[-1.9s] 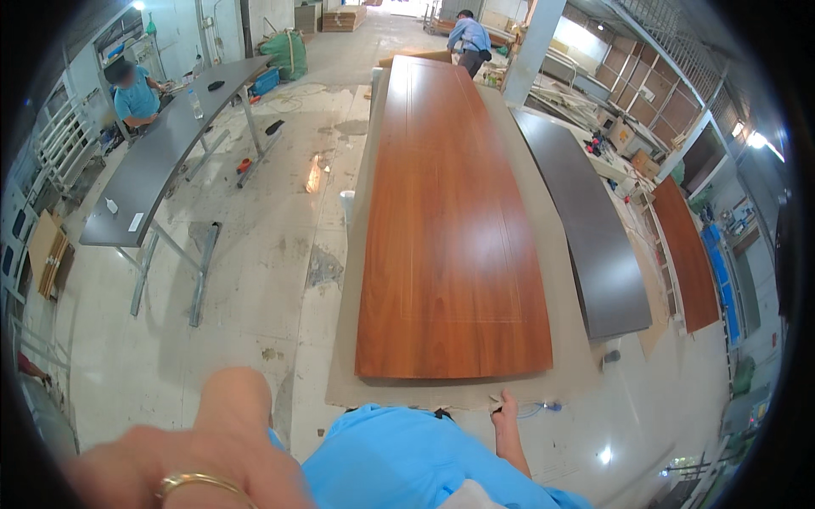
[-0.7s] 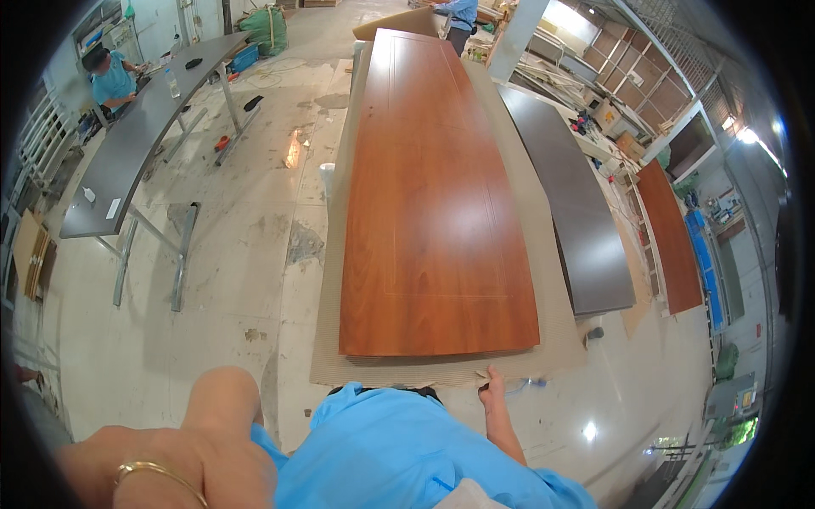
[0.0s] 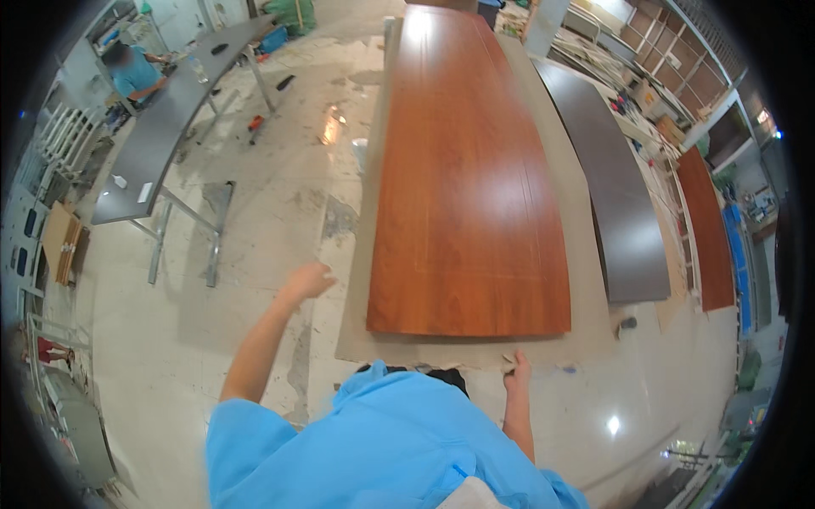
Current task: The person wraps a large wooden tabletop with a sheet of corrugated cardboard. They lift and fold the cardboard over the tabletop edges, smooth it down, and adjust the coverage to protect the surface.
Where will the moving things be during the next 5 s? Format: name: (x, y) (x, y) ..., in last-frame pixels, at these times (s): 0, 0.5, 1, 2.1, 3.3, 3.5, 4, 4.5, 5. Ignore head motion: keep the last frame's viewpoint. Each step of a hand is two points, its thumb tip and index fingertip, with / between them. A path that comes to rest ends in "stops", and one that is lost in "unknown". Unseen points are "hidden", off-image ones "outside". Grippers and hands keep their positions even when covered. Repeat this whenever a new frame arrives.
reddish-brown wooden tabletop: (465, 159) (465, 159) (465, 159) (465, 159) (478, 175) (478, 167) (479, 173) (482, 178) (471, 168)
corrugated cardboard sheet: (560, 178) (565, 203) (568, 191) (566, 185) (563, 189) (566, 181) (565, 192) (563, 192) (562, 175)
left hand: (330, 274)/(321, 268) (375, 267)/(366, 260) (584, 320)/(583, 311) (357, 317)/(361, 320) stops

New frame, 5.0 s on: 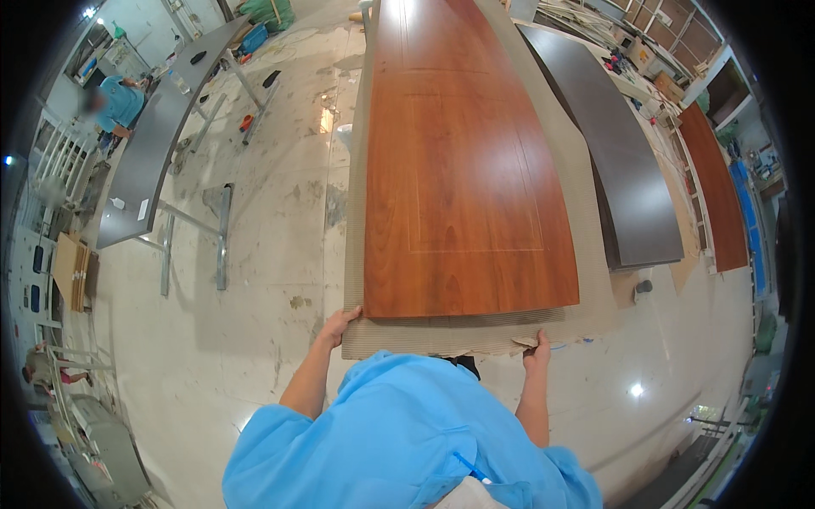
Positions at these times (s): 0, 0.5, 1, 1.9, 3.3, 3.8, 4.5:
left hand: (359, 307)/(366, 310) (355, 306)/(354, 305) (428, 294)/(442, 307) (434, 296)/(449, 298) stops
right hand: (542, 330)/(539, 327) (524, 328)/(519, 325) (523, 331)/(519, 327) (561, 318)/(558, 316) stops

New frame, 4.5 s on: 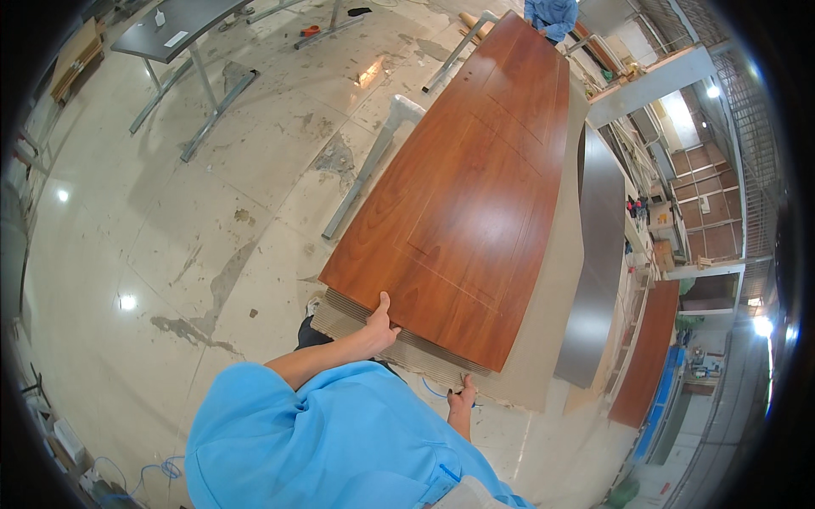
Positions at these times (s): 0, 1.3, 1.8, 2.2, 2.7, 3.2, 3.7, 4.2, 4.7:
reddish-brown wooden tabletop: (480, 188) (472, 203) (475, 182) (479, 192) (474, 200) (485, 193) stops
corrugated cardboard sheet: (564, 229) (555, 237) (566, 223) (556, 263) (546, 279) (551, 271) (544, 284) (538, 286) (549, 267)
left hand: (385, 292)/(387, 303) (381, 294)/(380, 309) (375, 291)/(382, 301) (364, 284)/(372, 298) (355, 274)/(357, 293) (362, 289)/(354, 306) (394, 343)/(385, 354) (387, 340)/(384, 345) (379, 341)/(380, 345)
right hand: (472, 374)/(465, 370) (478, 373)/(473, 370) (465, 371)/(463, 365) (455, 371)/(455, 366) (450, 368)/(448, 363) (445, 368)/(440, 362) (447, 365)/(442, 361) (461, 371)/(450, 367) (508, 391)/(499, 385)

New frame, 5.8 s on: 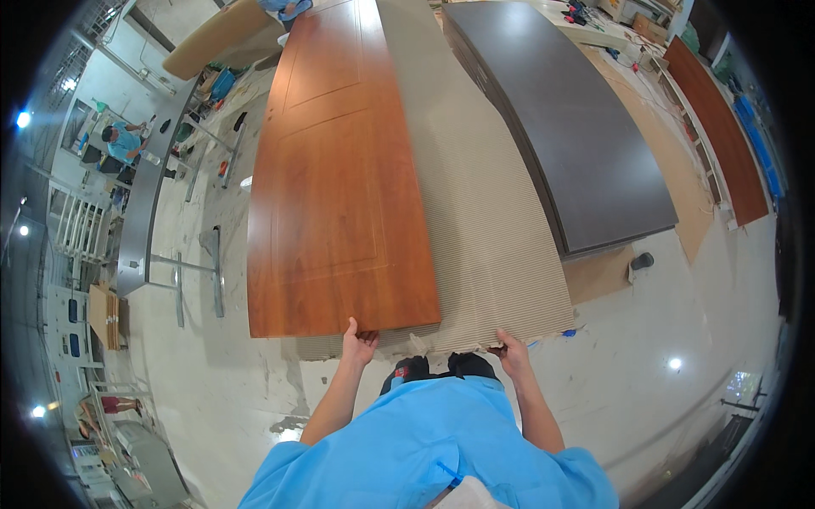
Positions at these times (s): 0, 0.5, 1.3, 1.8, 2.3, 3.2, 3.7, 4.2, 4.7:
reddish-brown wooden tabletop: (334, 159) (332, 184) (332, 184) (332, 184) (329, 168) (316, 111) (336, 144) (341, 175) (336, 149)
corrugated cardboard sheet: (465, 165) (456, 171) (396, 162) (409, 188) (365, 143) (401, 84) (468, 136) (464, 141) (459, 145)
corrugated cardboard sheet: (223, 36) (223, 36) (223, 36) (223, 36) (223, 36) (223, 36) (223, 36) (238, 139) (212, 110)
left hand: (349, 318)/(364, 323) (363, 347)/(375, 347) (317, 338)/(326, 338) (284, 344)/(289, 346) (289, 340)/(296, 341) (201, 124)/(202, 126) (193, 144)/(181, 153) (216, 176)/(231, 171) (181, 143)/(188, 137)
right hand: (501, 331)/(495, 325) (505, 330)/(500, 326) (407, 327)/(405, 323) (385, 335)/(385, 336) (344, 337)/(353, 334) (328, 309)/(350, 335) (335, 342)/(350, 371) (340, 358)/(353, 385) (338, 352)/(346, 370)

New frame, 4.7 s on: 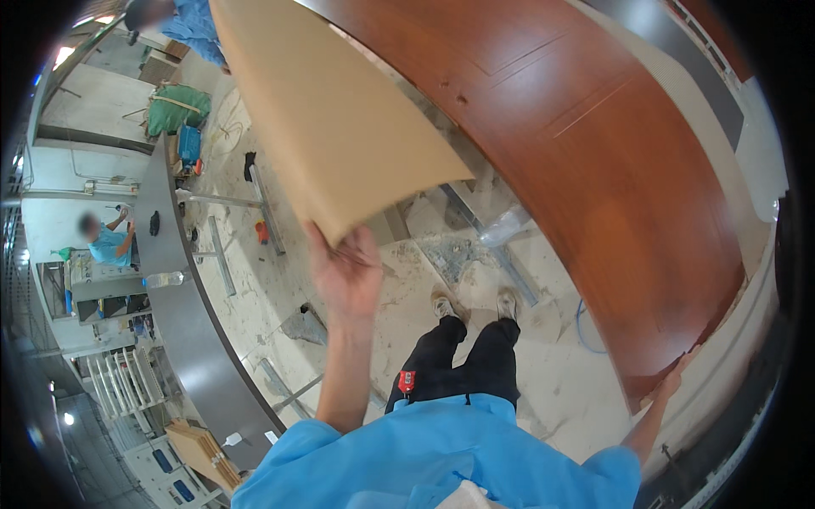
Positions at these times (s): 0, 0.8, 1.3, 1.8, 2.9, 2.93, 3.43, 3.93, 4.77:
reddish-brown wooden tabletop: (592, 134) (635, 162) (604, 163) (588, 165) hidden hidden (578, 107) (604, 143) (683, 252)
corrugated cardboard sheet: (694, 115) (696, 115) (714, 144) (708, 139) hidden hidden (701, 107) (681, 92) (732, 167)
corrugated cardboard sheet: (325, 115) (233, 125) (288, 150) (299, 159) (318, 188) (320, 187) (309, 180) (246, 192) (206, 228)
left hand: (303, 229)/(320, 201) (79, 219)/(85, 199) (243, 242)/(215, 250) (352, 238)/(338, 230) (363, 212)/(360, 214) (366, 211)/(364, 213) (339, 237)/(337, 235) (122, 411)/(125, 399) unknown
right hand: (686, 356)/(670, 366) (683, 349)/(665, 357) (686, 357)/(674, 365) (689, 360)/(687, 365) (671, 335)/(671, 351) (671, 337)/(670, 353) (688, 362)/(684, 370) (675, 351)/(667, 364) (666, 341)/(664, 352)

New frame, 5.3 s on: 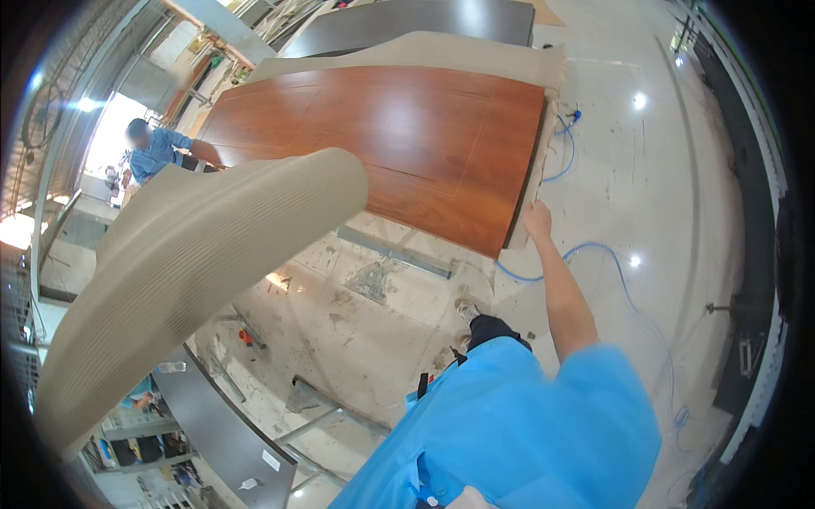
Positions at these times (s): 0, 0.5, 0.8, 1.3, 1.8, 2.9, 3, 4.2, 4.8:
reddish-brown wooden tabletop: (382, 134) (396, 132) (400, 131) (385, 123) (391, 116) (348, 86) (353, 81) (494, 138) (361, 77)
corrugated cardboard sheet: (420, 51) (407, 52) (411, 48) (410, 52) (434, 44) (433, 52) (434, 50) (486, 55) (404, 44)
corrugated cardboard sheet: (173, 254) (170, 228) (165, 230) (217, 277) (255, 265) (341, 235) (345, 231) (358, 165) (338, 190)
right hand: (529, 205)/(531, 209) (510, 191)/(513, 197) (506, 195)/(508, 195) (505, 200)/(508, 206) (505, 201)/(501, 207) (506, 198)/(501, 204) (506, 199)/(501, 204) (502, 206)/(500, 217) (498, 195)/(491, 212)

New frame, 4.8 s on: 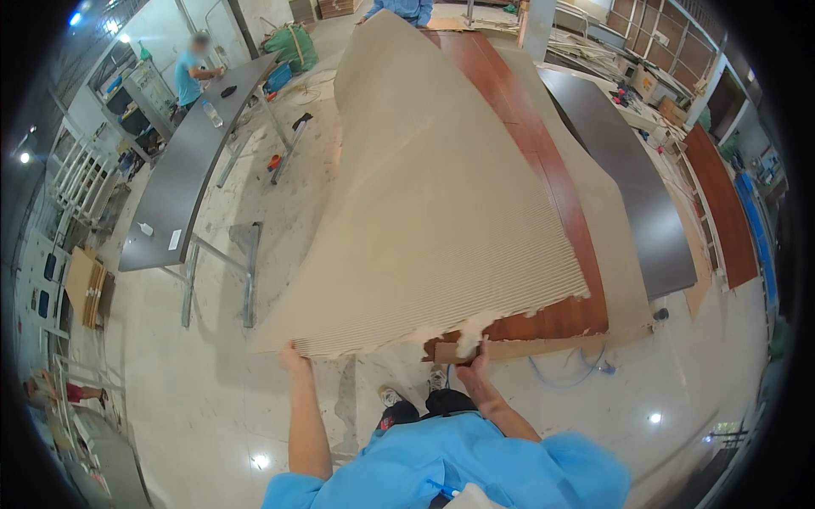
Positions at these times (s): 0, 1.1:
reddish-brown wooden tabletop: (541, 159) (513, 189)
corrugated cardboard sheet: (427, 191) (337, 226)
left hand: (289, 338)/(292, 332) (232, 356)/(233, 353)
right hand: (488, 337)/(471, 336) (553, 329)/(537, 336)

